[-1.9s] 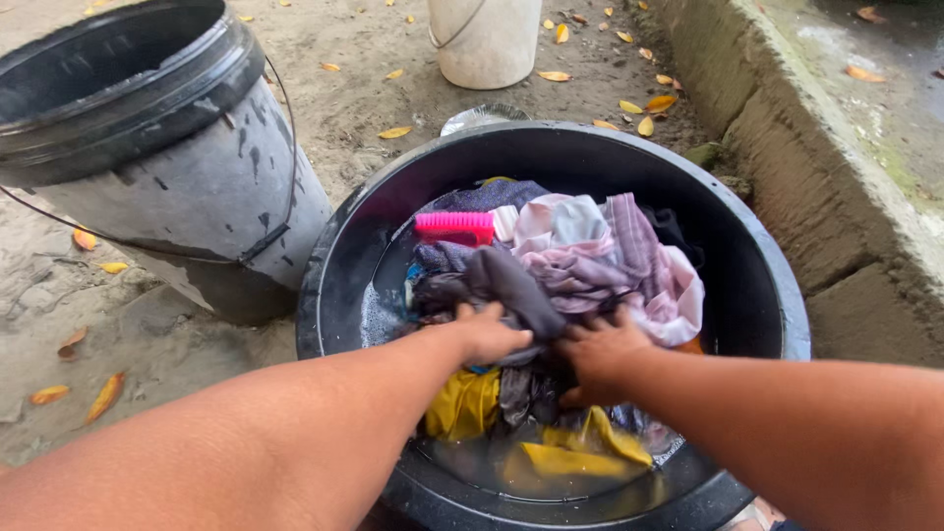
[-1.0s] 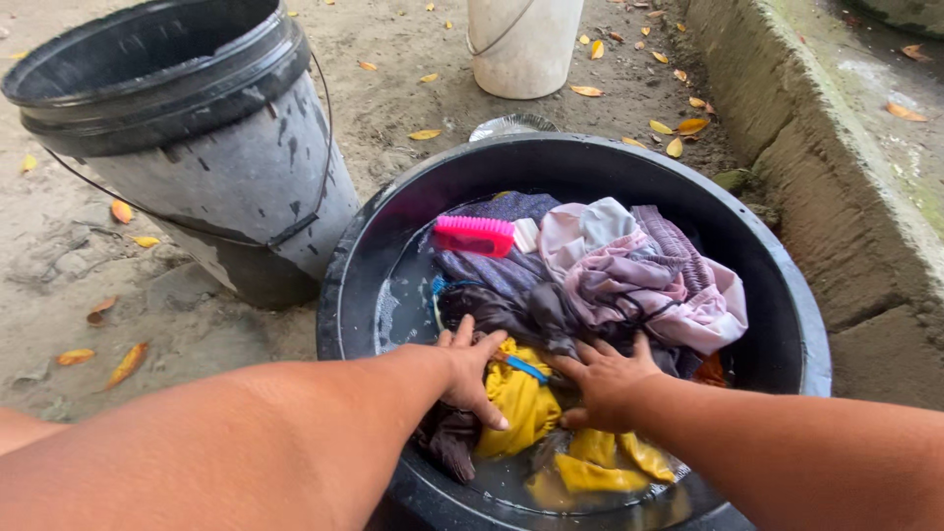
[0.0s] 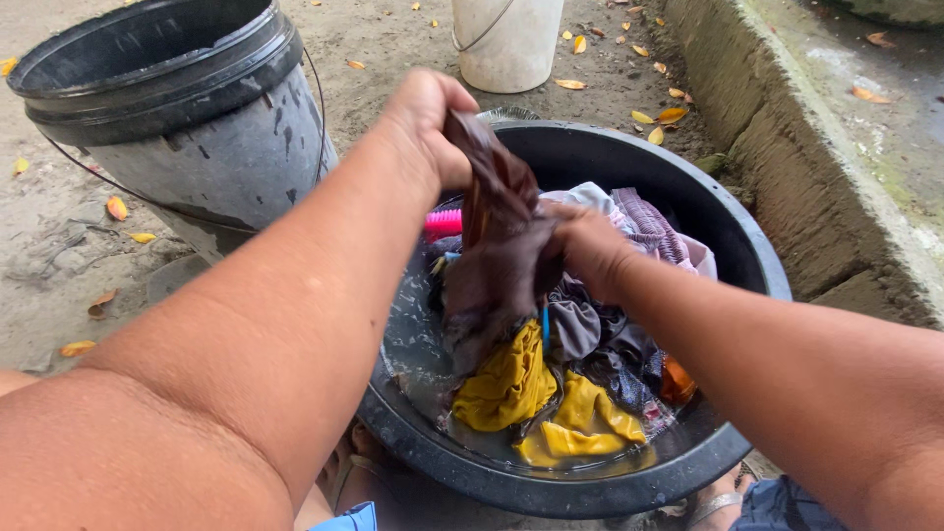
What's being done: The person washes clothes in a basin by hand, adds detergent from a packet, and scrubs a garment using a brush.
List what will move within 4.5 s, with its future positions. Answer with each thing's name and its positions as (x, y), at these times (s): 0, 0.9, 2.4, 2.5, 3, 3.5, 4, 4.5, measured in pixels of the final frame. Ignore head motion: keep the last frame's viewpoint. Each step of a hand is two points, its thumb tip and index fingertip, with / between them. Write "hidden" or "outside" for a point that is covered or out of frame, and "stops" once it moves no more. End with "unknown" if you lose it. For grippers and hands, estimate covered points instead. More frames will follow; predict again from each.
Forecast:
pink Surf detergent packet: hidden hidden hidden hidden (537, 294) (598, 235) (579, 204) (579, 183)
dark brown garment: (494, 243) (483, 296) (445, 245) (445, 245) hidden hidden hidden hidden
pale pink and lilac garment: (637, 233) (637, 233) (550, 254) (527, 277) (441, 297) (459, 294) (462, 309) (462, 309)
left hand: (474, 99)/(482, 109) (482, 339)/(485, 329) (542, 302)/(556, 247) (522, 301)/(528, 263) (399, 287)/(410, 263) (470, 312)/(498, 290) (571, 251)/(556, 225) (572, 234)/(566, 230)
right hand: (548, 243)/(531, 226) (514, 362)/(517, 335) (477, 382)/(454, 356) (519, 346)/(486, 346) (529, 316)/(544, 252) (620, 214)/(598, 230) (603, 159)/(557, 218) (602, 206)/(587, 216)

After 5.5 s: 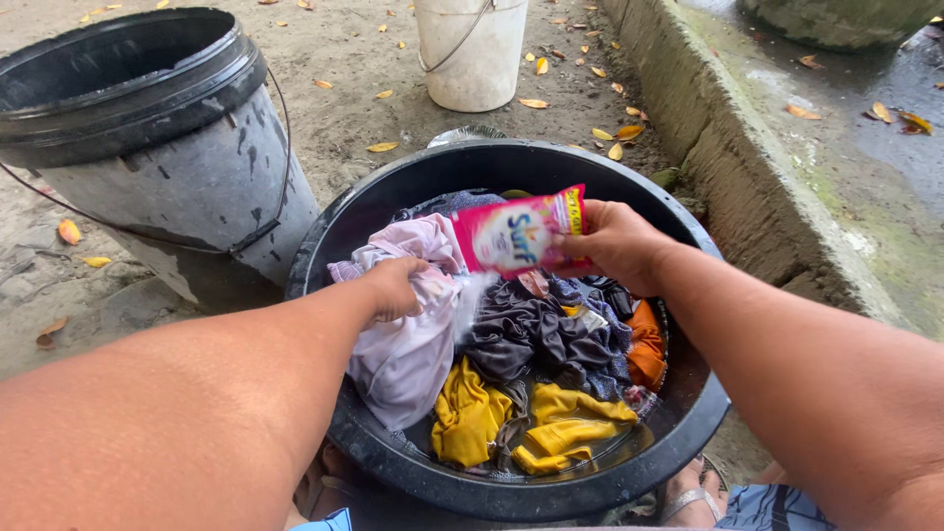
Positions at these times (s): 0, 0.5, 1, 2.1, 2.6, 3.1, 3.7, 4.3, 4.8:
pink Surf detergent packet: (519, 233) (654, 186) (520, 142) (545, 194) (558, 129) (446, 153) (417, 224) (546, 248) (673, 254)
pale pink and lilac garment: (406, 317) (403, 319) (413, 326) (413, 326) (407, 311) (476, 302) (465, 328) stops
left hand: (418, 316)/(427, 268) (436, 316)/(435, 268) (443, 223)/(423, 186) (498, 207)/(498, 196) (402, 234)/(371, 212) (541, 339)/(526, 293) (415, 331)/(414, 337) (419, 261)/(421, 260) (512, 246)/(517, 243)
right hand: (552, 240)/(542, 228) (673, 198)/(676, 184) (545, 151)/(548, 139) (582, 167)/(576, 158) (593, 106)/(601, 111) (477, 143)/(486, 150) (447, 203)/(458, 207) (582, 218)/(581, 219) (711, 233)/(709, 222)

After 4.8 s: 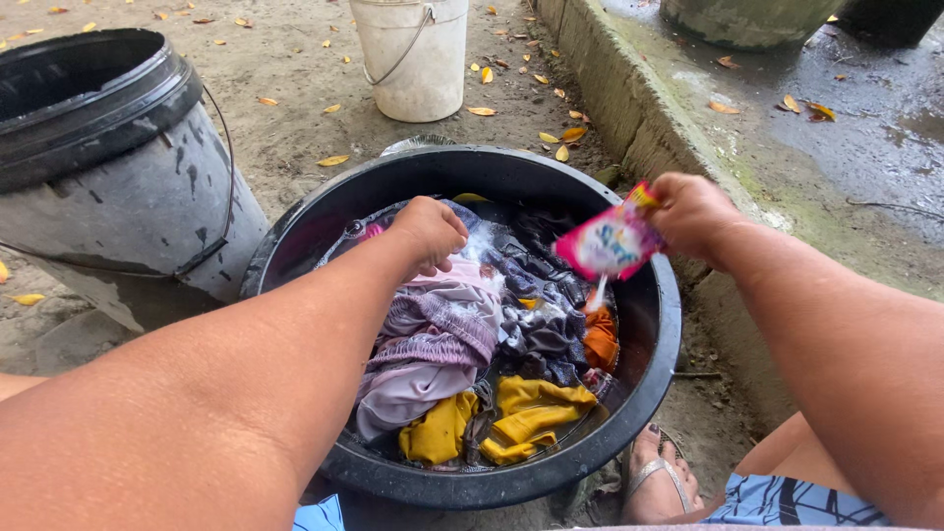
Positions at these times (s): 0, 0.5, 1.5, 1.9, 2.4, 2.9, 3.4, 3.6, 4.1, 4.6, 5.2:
pink Surf detergent packet: (612, 240) (418, 232) (540, 117) (528, 145) (399, 131) (321, 157) (332, 174) (386, 174) (484, 213) (532, 204) (688, 201)
left hand: (460, 244)/(466, 241) (328, 209)/(333, 210) (381, 200)/(386, 207) (458, 181)/(442, 152) (384, 155)/(372, 148) (312, 183)/(299, 185) (326, 193)/(311, 195) (370, 192)/(363, 182) (438, 194)/(415, 169) (510, 220)/(502, 207) (412, 214)/(378, 198)
right hand: (643, 218)/(641, 208) (454, 201)/(453, 199) (566, 115)/(577, 122) (560, 131)/(567, 131) (447, 132)/(448, 102) (426, 161)/(427, 144) (430, 171)/(433, 155) (435, 185)/(446, 129) (499, 215)/(502, 205) (547, 217)/(562, 223) (563, 185)/(568, 194)

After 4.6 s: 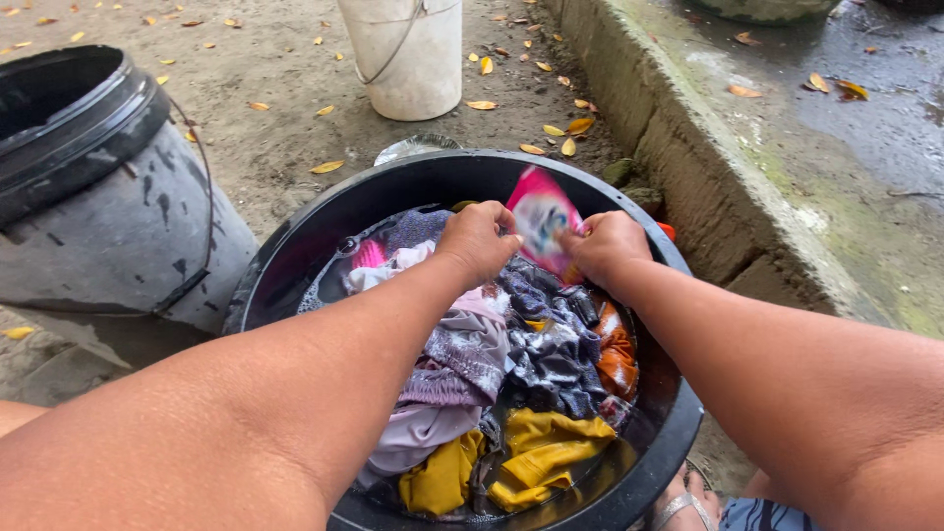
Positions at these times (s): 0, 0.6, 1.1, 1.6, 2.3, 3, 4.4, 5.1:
pink Surf detergent packet: (543, 223) (722, 216) hidden hidden hidden hidden hidden hidden
dark brown garment: (324, 354) (324, 354) (324, 354) hidden hidden hidden (368, 336) (375, 323)
pale pink and lilac garment: (450, 361) (450, 361) (421, 351) (444, 345) (426, 359) (435, 312) (541, 262) (541, 262)
dark charcoal garment: (543, 366) (543, 366) (543, 366) (543, 366) (543, 366) (543, 366) (432, 368) (465, 348)
left hand: (519, 244)/(509, 228) (410, 239)/(373, 221) (393, 306)/(362, 290) (410, 303)/(391, 303) (424, 336)/(415, 313) (429, 331)/(419, 256) (371, 349)/(347, 334) (390, 364)/(411, 335)
right hand: (560, 238)/(577, 242) (577, 200)/(583, 208) (461, 271)/(460, 255) (496, 253)/(509, 282) (477, 386)/(474, 346) (477, 315)/(482, 271) (447, 410)/(424, 352) (512, 366)/(488, 321)

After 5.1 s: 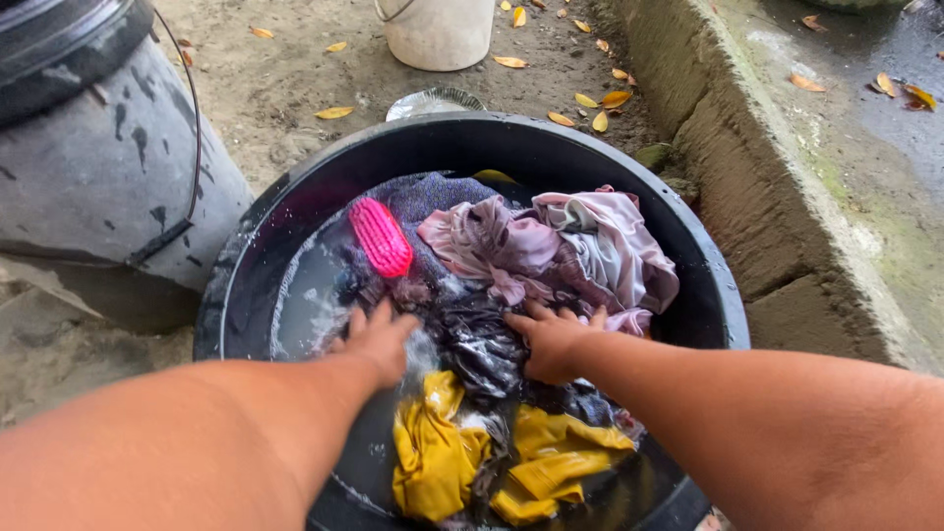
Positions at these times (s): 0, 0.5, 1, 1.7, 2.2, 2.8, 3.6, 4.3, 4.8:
pink scrub brush: (381, 236) (381, 236) (381, 236) (387, 241) (430, 202) (474, 255) (574, 222) (471, 236) (442, 217)
dark brown garment: (389, 315) (398, 305) (511, 295) (492, 287) (496, 276) (533, 284) (464, 251) (492, 275) (498, 259)
dark charcoal garment: (481, 347) (505, 390) stops
left hand: (394, 353)/(418, 322) (413, 175)/(402, 192) (360, 154)/(354, 156) (412, 251)/(380, 292) (432, 193)/(405, 168) (505, 251)/(483, 246) (594, 232)/(540, 190) (480, 257)/(439, 223) (456, 228)/(416, 212)
right hand: (532, 373)/(507, 317) (438, 331)/(448, 287) (592, 264)/(601, 279) (572, 266)/(589, 265) (581, 208)/(558, 195) (612, 201)/(598, 204) (626, 240)/(574, 248) (641, 223)/(604, 239) (664, 210)/(629, 227)

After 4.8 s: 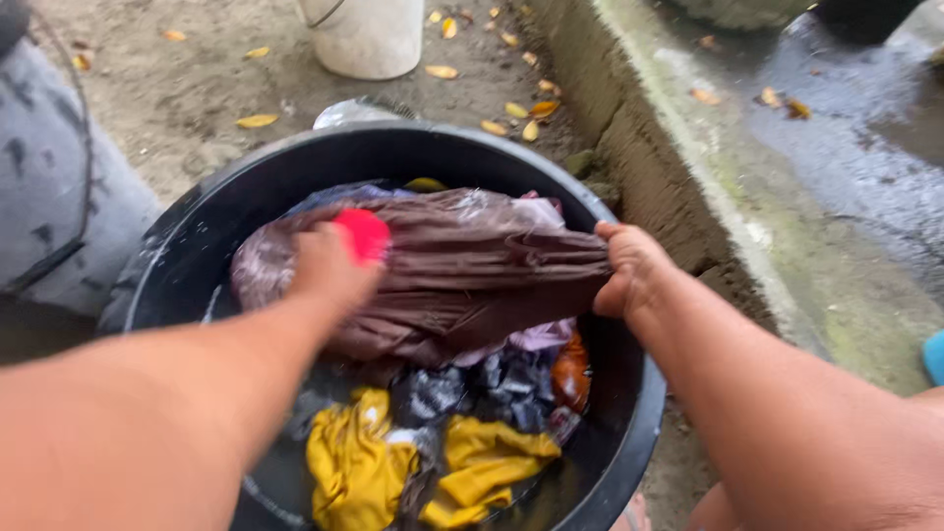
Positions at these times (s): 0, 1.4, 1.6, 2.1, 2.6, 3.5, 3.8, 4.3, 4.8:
pink scrub brush: (361, 237) (130, 449) stops
dark brown garment: (431, 277) (453, 288) (456, 296) (478, 298) (449, 287) (411, 305) (412, 288) (462, 291) (449, 323)
left hand: (384, 247)/(341, 230) (462, 323)/(451, 310) (480, 328)/(475, 324) (391, 210)/(416, 218) (305, 258)/(317, 256) (343, 102)/(378, 148) (353, 73)/(358, 116) (410, 192)/(452, 167) (445, 185)/(445, 195)
right hand: (591, 224)/(559, 241) (568, 238)/(570, 247) (485, 310)/(508, 291) (451, 292)/(463, 290) (589, 173)/(560, 175) (442, 283)/(459, 246) (479, 188)/(479, 198) (599, 191)/(523, 230) (440, 200)/(416, 227)

